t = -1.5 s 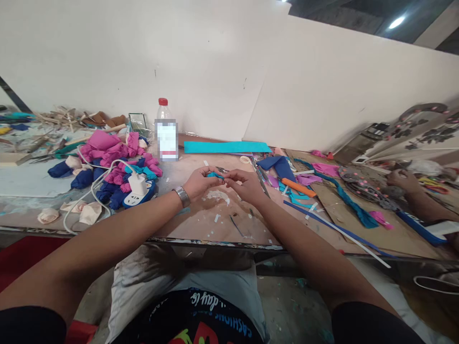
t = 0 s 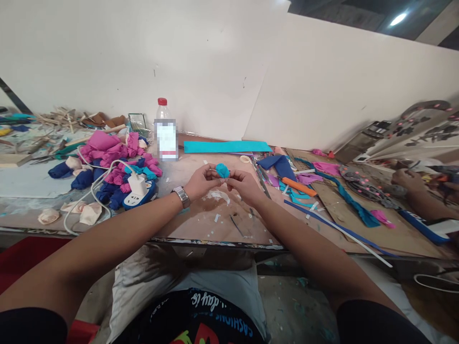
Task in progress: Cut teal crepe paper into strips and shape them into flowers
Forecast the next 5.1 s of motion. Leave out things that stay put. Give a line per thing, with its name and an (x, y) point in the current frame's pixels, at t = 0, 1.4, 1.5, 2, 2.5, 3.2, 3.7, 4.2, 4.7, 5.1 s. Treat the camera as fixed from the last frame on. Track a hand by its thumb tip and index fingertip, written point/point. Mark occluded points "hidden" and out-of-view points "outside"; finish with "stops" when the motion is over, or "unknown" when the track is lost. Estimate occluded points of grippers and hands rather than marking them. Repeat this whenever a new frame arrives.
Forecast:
teal crepe paper flower bud: (222, 171) (228, 172) (229, 174) (231, 179) (232, 180) (231, 180) (230, 180) (229, 175) stops
left hand: (227, 181)/(222, 171) (228, 181)/(221, 179) (228, 181)/(222, 180) (227, 183)/(223, 179) (228, 180)/(224, 181) (226, 179)/(225, 181) (225, 176)/(223, 178) (223, 176)/(220, 178) (223, 180)/(219, 181) (224, 179)/(220, 176)

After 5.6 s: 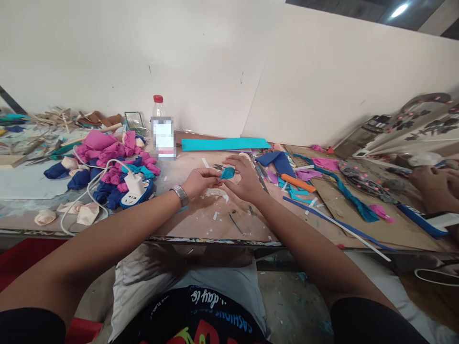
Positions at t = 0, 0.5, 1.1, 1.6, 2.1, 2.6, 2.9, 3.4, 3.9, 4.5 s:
right hand: (224, 179)/(222, 164) (224, 179)/(222, 175) (221, 179)/(224, 177) (225, 180)/(224, 177) (223, 177)/(222, 173) (221, 181)/(222, 169) (222, 178)/(224, 170) (224, 173)/(226, 171) (223, 179)/(225, 167) (225, 176)/(229, 167)

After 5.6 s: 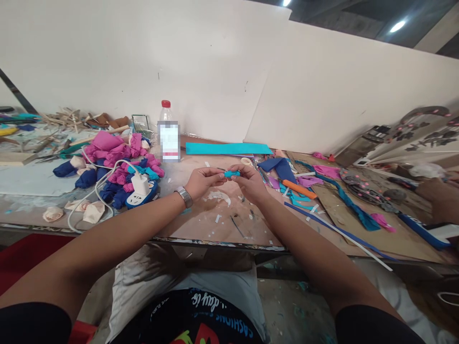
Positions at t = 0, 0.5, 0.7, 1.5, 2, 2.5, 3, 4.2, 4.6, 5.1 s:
left hand: (226, 175)/(224, 173) (226, 176)/(223, 176) (226, 175)/(224, 175) (227, 176)/(224, 178) (227, 178)/(225, 178) (227, 183)/(226, 178) (226, 181)/(226, 177) (223, 181)/(222, 182) (227, 178)/(226, 180) (228, 179)/(226, 179)
right hand: (231, 177)/(232, 170) (225, 183)/(228, 173) (226, 181)/(229, 172) (226, 181)/(228, 175) (225, 182)/(226, 177) (226, 181)/(227, 177) (226, 182)/(227, 177) (227, 183)/(228, 179) (224, 185)/(225, 169) (226, 177)/(227, 180)

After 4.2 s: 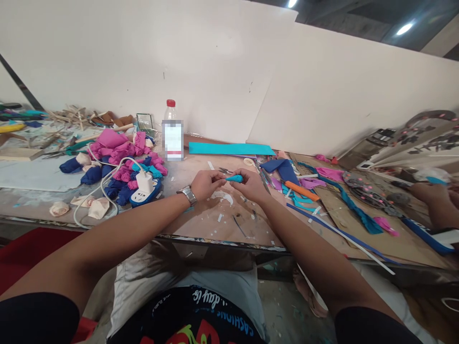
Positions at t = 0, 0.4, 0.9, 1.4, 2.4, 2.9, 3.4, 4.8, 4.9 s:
teal crepe paper flower bud: (236, 179) (236, 173) (235, 171) (231, 170) (230, 178) (230, 175) (181, 157) (130, 156) (130, 156)
left hand: (226, 181)/(225, 182) (231, 178)/(229, 180) (231, 178)/(229, 179) (233, 181)/(228, 182) (231, 181)/(228, 179) (232, 195)/(232, 194) (235, 206)/(224, 205) stops
right hand: (230, 182)/(231, 179) (227, 184)/(228, 169) (229, 176)/(230, 179) (229, 177)/(230, 179) (231, 179)/(230, 183) (230, 176)/(230, 181) (182, 162)/(185, 165) (222, 152)/(221, 152) (222, 149)/(221, 151)

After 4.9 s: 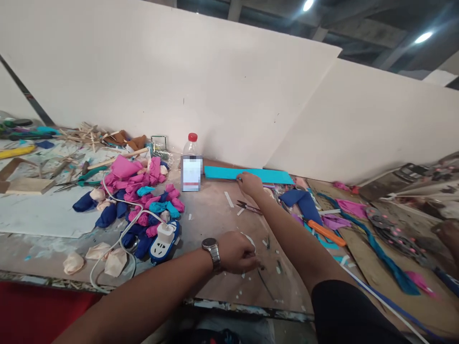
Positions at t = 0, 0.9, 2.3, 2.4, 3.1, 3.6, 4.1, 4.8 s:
long folded teal crepe paper sheet: (249, 175) (241, 227) (241, 239) (241, 239) (248, 238) (261, 247) (256, 258) (253, 257)
small thread snips: (249, 207) hidden (258, 214) (258, 217) (268, 213) (266, 214) (256, 222) (257, 221)
left hand: (261, 265)/(245, 262) (240, 208)/(247, 217) unknown
right hand: (239, 180)/(238, 181) (251, 228)/(245, 228) (255, 223)/(256, 220) (254, 226)/(258, 222) (256, 224)/(264, 215) (252, 229)/(261, 219) (248, 232)/(252, 225) (251, 227)/(256, 226)

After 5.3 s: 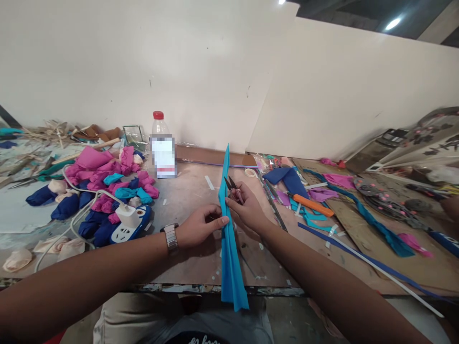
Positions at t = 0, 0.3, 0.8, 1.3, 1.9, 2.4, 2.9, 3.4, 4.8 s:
long folded teal crepe paper sheet: (228, 227) (229, 223) (227, 221) (219, 215) (227, 207) (238, 182) (237, 213) (236, 250) (219, 213)
small thread snips: (234, 190) (233, 191) (233, 190) (238, 182) (247, 181) (291, 162) hidden hidden (237, 189)
left hand: (230, 218)/(225, 223) (231, 220)/(229, 220) (230, 220)/(229, 218) (219, 205)/(217, 208) (225, 223)/(224, 207) (220, 216)/(219, 188) unknown
right hand: (224, 198)/(233, 195) (222, 200)/(232, 196) (222, 201)/(231, 197) (232, 193)/(238, 189) (240, 179)/(234, 186) (261, 161)/(272, 165) unknown

